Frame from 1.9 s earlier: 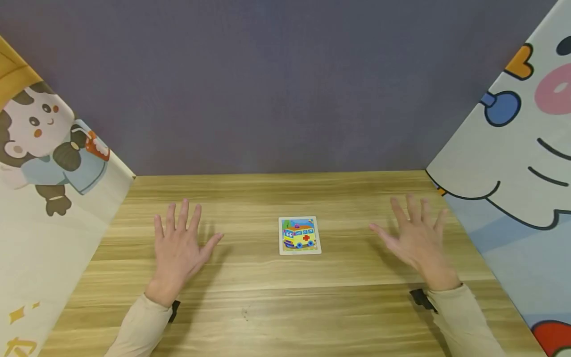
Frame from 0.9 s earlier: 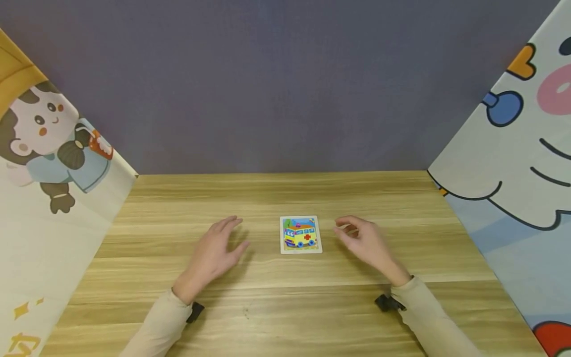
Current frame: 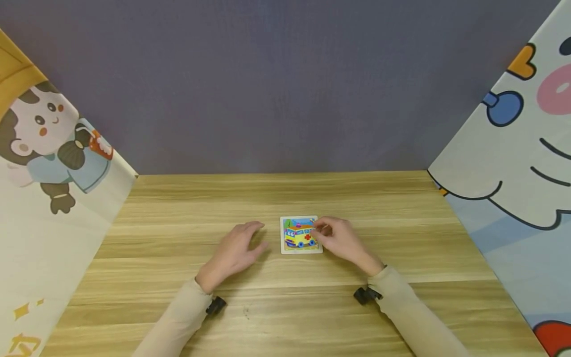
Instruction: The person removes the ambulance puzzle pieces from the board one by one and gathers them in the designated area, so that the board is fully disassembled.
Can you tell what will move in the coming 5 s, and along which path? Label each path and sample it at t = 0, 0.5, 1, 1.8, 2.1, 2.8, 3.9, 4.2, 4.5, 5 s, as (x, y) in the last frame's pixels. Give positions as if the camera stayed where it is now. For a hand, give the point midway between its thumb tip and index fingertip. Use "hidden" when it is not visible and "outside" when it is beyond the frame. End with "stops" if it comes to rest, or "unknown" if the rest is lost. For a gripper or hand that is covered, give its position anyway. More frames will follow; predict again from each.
left hand: (267, 236) (277, 236) (284, 236) (287, 237) stops
right hand: (313, 233) (302, 231) (292, 228) (287, 229) (287, 231) (285, 229) (287, 227) (289, 224) (290, 223) (297, 220)

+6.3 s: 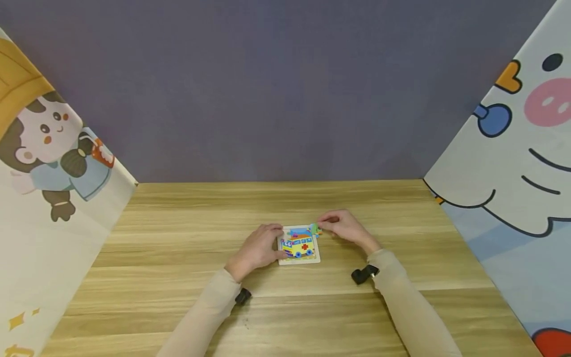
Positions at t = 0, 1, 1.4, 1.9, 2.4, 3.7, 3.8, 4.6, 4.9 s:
puzzle piece with green tree: (315, 229) (348, 223) (357, 221) (357, 221) (359, 221) hidden hidden (359, 221) (359, 221)
right hand: (320, 224) (355, 218) (363, 216) (364, 216) (365, 215) (343, 218) (338, 219) (312, 225) (302, 229)

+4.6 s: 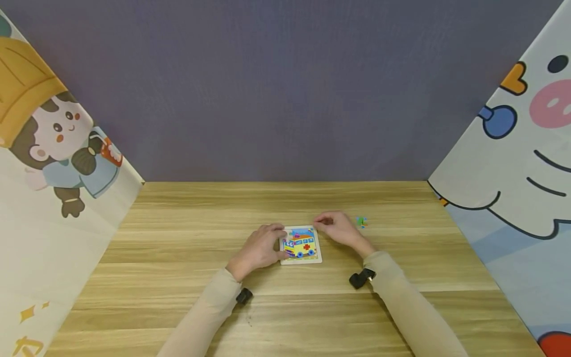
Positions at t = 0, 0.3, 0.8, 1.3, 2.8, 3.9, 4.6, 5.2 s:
blue puzzle piece with red siren: (300, 233) (300, 233) (298, 232) hidden (302, 230) (313, 227) (330, 222) (343, 220)
right hand: (315, 225) (305, 229) (292, 233) (291, 236) (297, 233) (311, 229) (326, 224) (342, 222)

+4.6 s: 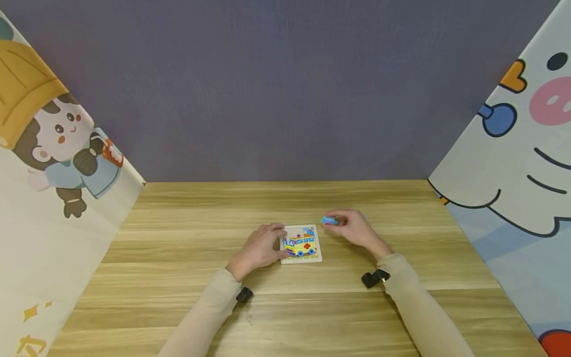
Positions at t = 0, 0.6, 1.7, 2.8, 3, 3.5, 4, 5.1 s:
blue puzzle piece with red siren: (330, 221) (343, 219) (373, 218) stops
right hand: (326, 223) (342, 221) (374, 219) (377, 220) (377, 220) (377, 219) (377, 218) (345, 223)

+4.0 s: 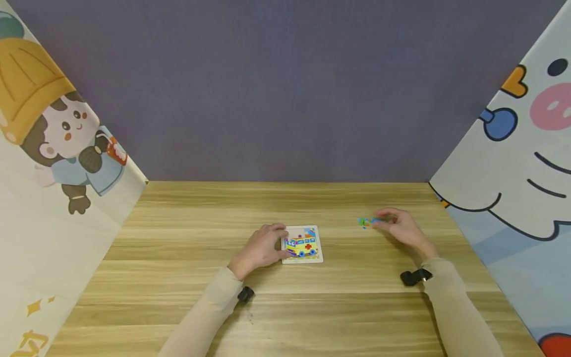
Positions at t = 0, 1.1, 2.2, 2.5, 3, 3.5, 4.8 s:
blue and orange corner puzzle piece: (310, 232) (310, 232) hidden hidden (311, 232) (312, 231) (322, 229)
right hand: (378, 220) (346, 224) (310, 228) (306, 229) (306, 234) (307, 234) (318, 233)

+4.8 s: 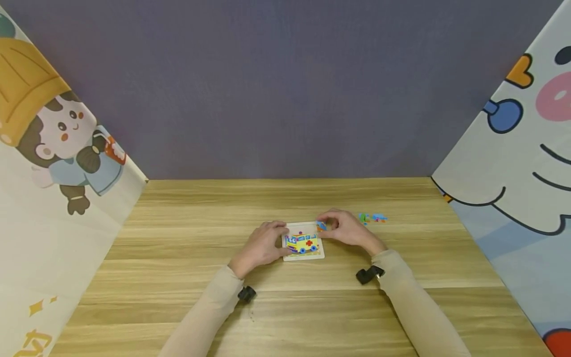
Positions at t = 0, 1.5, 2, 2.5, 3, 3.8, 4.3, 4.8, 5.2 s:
blue and orange corner puzzle piece: (322, 226) (356, 220) (368, 217) (380, 215) (392, 215) stops
right hand: (319, 230) (355, 223) (368, 219) (381, 218) (392, 217) (394, 218) (392, 217) (377, 219) (360, 222)

